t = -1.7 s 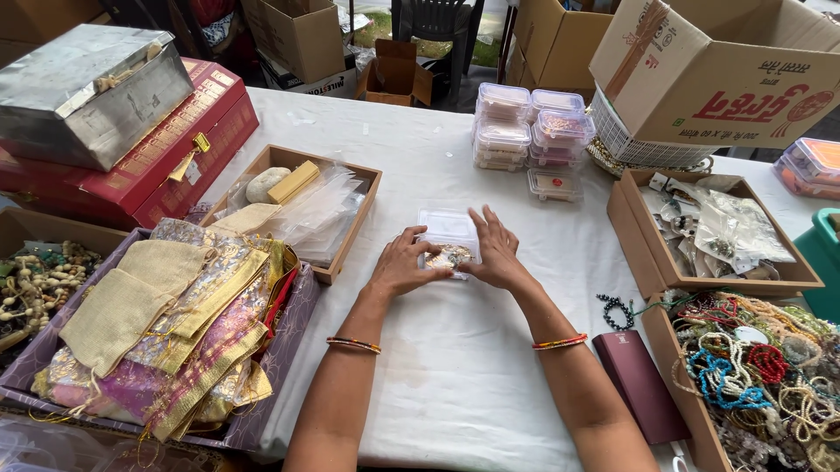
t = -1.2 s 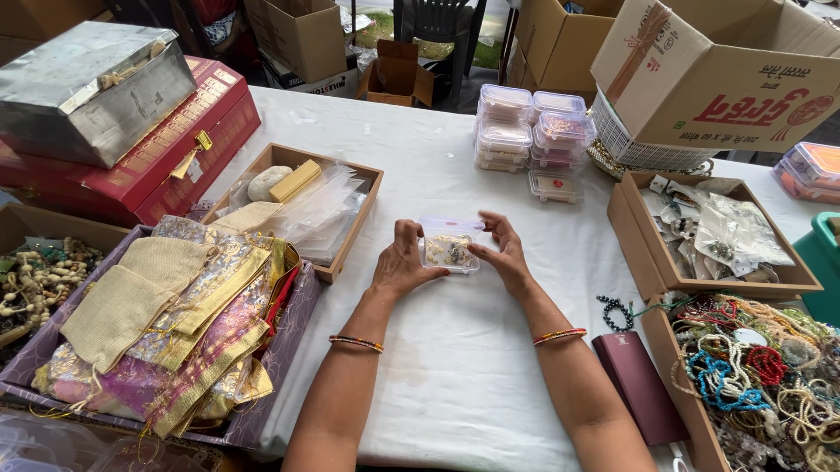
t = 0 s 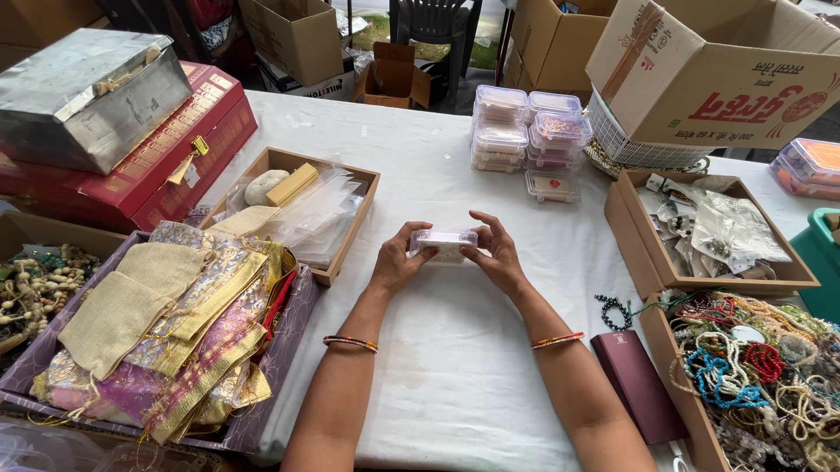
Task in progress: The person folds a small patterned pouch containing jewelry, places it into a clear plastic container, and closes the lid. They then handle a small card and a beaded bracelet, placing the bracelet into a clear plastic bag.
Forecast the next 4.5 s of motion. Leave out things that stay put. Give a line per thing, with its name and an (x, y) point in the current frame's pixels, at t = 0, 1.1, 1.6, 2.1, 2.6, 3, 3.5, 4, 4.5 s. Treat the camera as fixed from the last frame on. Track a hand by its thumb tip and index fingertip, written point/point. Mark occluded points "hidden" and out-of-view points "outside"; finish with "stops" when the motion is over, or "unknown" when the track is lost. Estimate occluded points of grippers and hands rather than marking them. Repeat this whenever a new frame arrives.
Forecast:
small clear plastic container with lid: (444, 244) (456, 232) (533, 167) (492, 126) (492, 120) (499, 119) stops
white card with earrings: hidden hidden hidden hidden hidden hidden hidden (650, 179) (445, 247)
left hand: (440, 253)/(432, 230) (441, 263)/(433, 215) (446, 270)/(433, 231) (447, 272)/(435, 235) (447, 272)/(434, 235) (448, 274)/(436, 238) (447, 267)/(434, 234) stops
right hand: (459, 250)/(467, 213) (475, 235)/(466, 222) (560, 176)/(555, 160) (511, 131)/(508, 125) (510, 123)/(512, 123) (548, 131)/(560, 114) (707, 211)/(738, 198) (654, 206)/(664, 210) (460, 231)/(470, 222)

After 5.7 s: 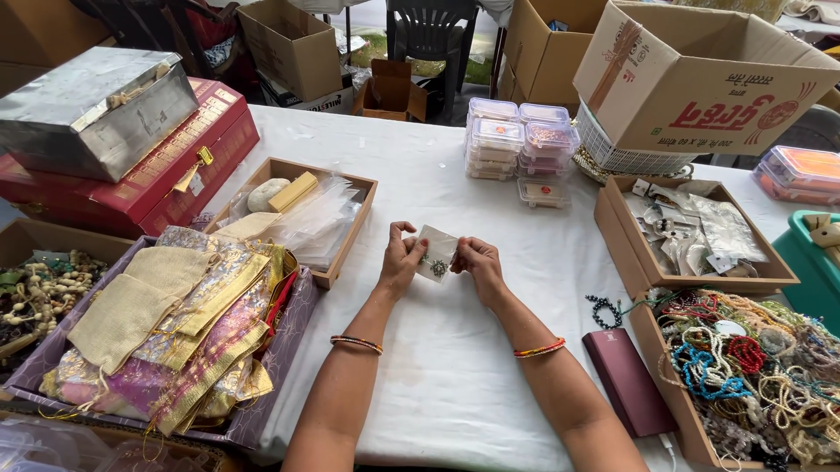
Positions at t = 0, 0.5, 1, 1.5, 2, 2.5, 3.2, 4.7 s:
white card with earrings: (436, 253) (451, 260) (439, 240) (452, 250) (435, 236) (443, 247) (442, 242) (454, 251)
left hand: (427, 242)/(418, 229) (452, 273)/(454, 236) (429, 255)/(431, 216) (442, 267)/(439, 222) (424, 253)/(418, 216) (439, 248)/(441, 244) (436, 242)/(452, 231) (446, 249)/(447, 243)
right hand: (460, 239)/(454, 252) (470, 234)/(462, 246) (460, 258)/(456, 240) (468, 234)/(458, 243) (447, 257)/(454, 230) (458, 244)/(460, 226) (434, 276)/(444, 222) (471, 244)/(471, 241)

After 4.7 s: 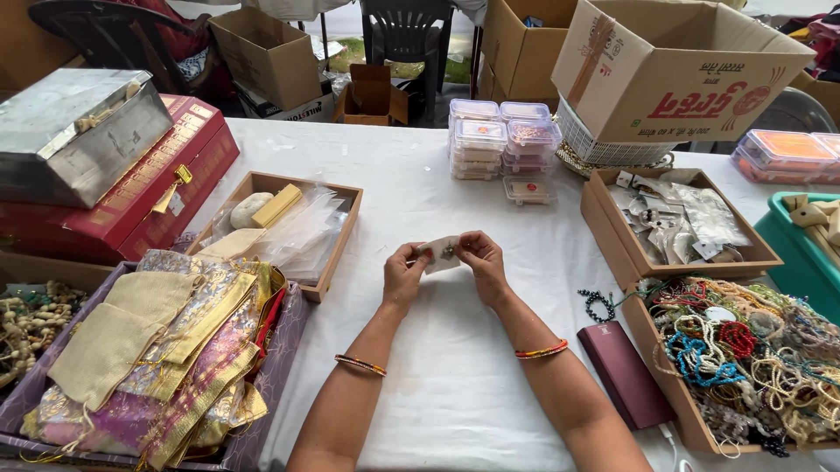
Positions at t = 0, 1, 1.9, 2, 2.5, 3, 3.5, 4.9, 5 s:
white and gold patterned pouch: (165, 262) (165, 262) (165, 262) (165, 262) (165, 262) (158, 264) (161, 204) (406, 220) (407, 215)
left hand: (431, 251)/(432, 245) (430, 254)/(439, 238) (417, 254)/(420, 246) (418, 252)/(419, 241) (384, 232)/(374, 196) (220, 286)/(213, 283) (203, 231)/(199, 230) (424, 257)/(425, 252) (426, 250)/(426, 245)
right hand: (456, 245)/(455, 241) (450, 253)/(452, 236) (435, 257)/(432, 253) (439, 251)/(436, 248) (441, 248)/(439, 248) (438, 252)/(440, 253) (443, 254)/(444, 256) (454, 250)/(448, 252) (458, 245)/(455, 249)

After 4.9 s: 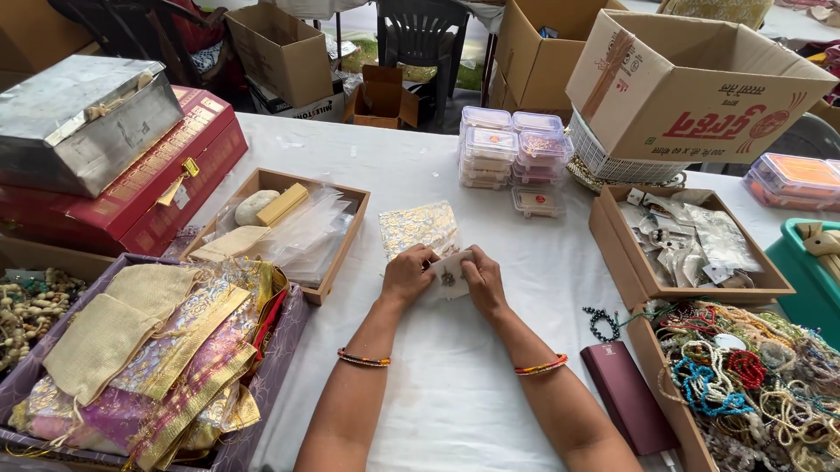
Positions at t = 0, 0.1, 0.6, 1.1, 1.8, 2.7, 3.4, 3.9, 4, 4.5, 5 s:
white card with earrings: (453, 274) (455, 269) (467, 246) (461, 253) (454, 255) hidden hidden hidden hidden hidden hidden
left hand: (435, 267)/(436, 262) (437, 260)/(437, 255) (427, 261)/(438, 244) (431, 266)/(449, 243) (436, 270)/(452, 248) (433, 272)/(452, 243) (432, 266)/(450, 238) (432, 263)/(448, 239) (432, 263)/(448, 239) (429, 260)/(445, 237) (410, 251)/(413, 236)
right hand: (466, 262)/(459, 264) (471, 257)/(467, 261) (484, 247)/(488, 238) (469, 252)/(480, 250) (459, 271)/(453, 263) (441, 272)/(442, 255) (428, 256)/(424, 234) (431, 257)/(427, 240) (430, 257)/(427, 242) (424, 247)/(422, 228) (442, 258)/(442, 245)

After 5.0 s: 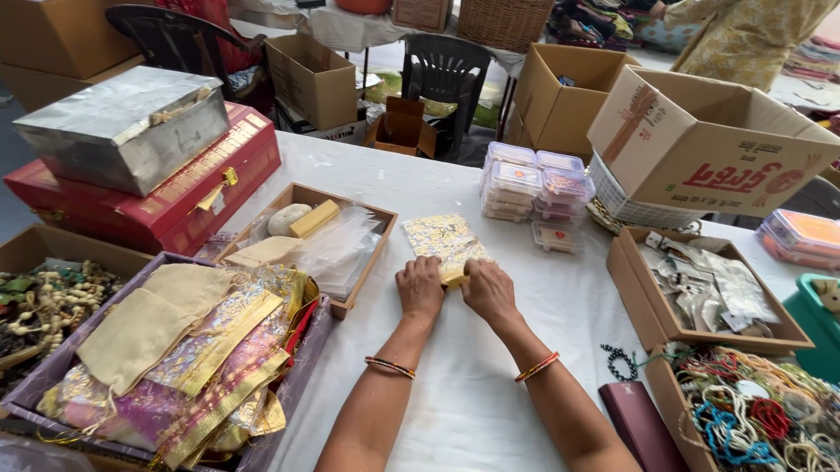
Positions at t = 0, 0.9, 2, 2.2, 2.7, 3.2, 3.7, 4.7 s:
white and gold patterned pouch: (445, 243) (481, 266) (472, 268) (469, 275) (470, 288) (471, 291) (469, 284) (468, 270)
left hand: (433, 274)/(437, 259) (449, 271)/(454, 267) (449, 265)/(445, 261) (448, 267)/(442, 264) (439, 276)/(441, 266) (436, 283)/(443, 282) (458, 296)/(455, 285) (436, 277)/(443, 279)
right hand: (463, 283)/(464, 271) (512, 241)/(518, 232) (500, 259)/(504, 249) (496, 271)/(497, 267) (500, 275)/(500, 272) (506, 272)/(503, 259) (467, 294)/(470, 289) (482, 270)/(494, 258)

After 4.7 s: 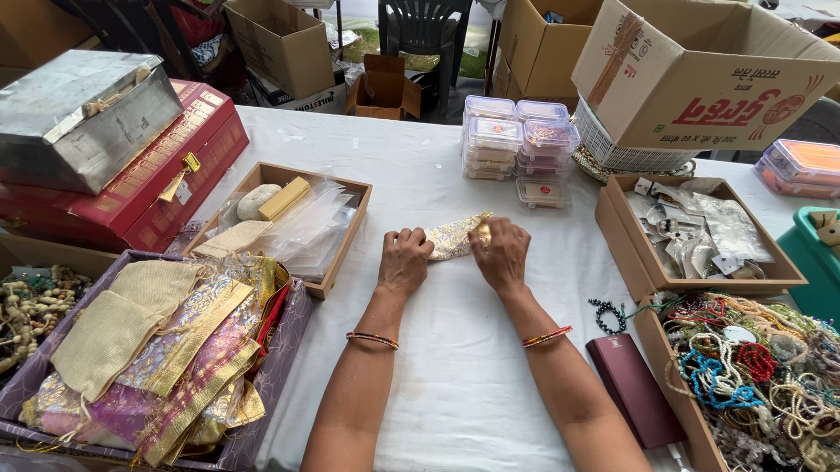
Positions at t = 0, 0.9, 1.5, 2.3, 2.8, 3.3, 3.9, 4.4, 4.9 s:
white and gold patterned pouch: (453, 239) (440, 247) (432, 248) (433, 257) (433, 253) (437, 251) (441, 254) stops
left hand: (420, 249)/(427, 251) (411, 243)/(404, 246) (425, 254)/(427, 255) (428, 263)/(439, 258) (434, 268)/(439, 252) (432, 266)/(435, 259) (438, 250)/(430, 261) (436, 247)/(422, 256) (431, 247)/(426, 232)
right hand: (467, 237)/(479, 224) (476, 269)/(475, 248) (463, 267)/(461, 263) (445, 282)/(437, 277) (445, 286)/(444, 272) (457, 289)/(442, 272) (450, 250)/(452, 248) (454, 249)/(459, 235) (453, 252)/(458, 242)

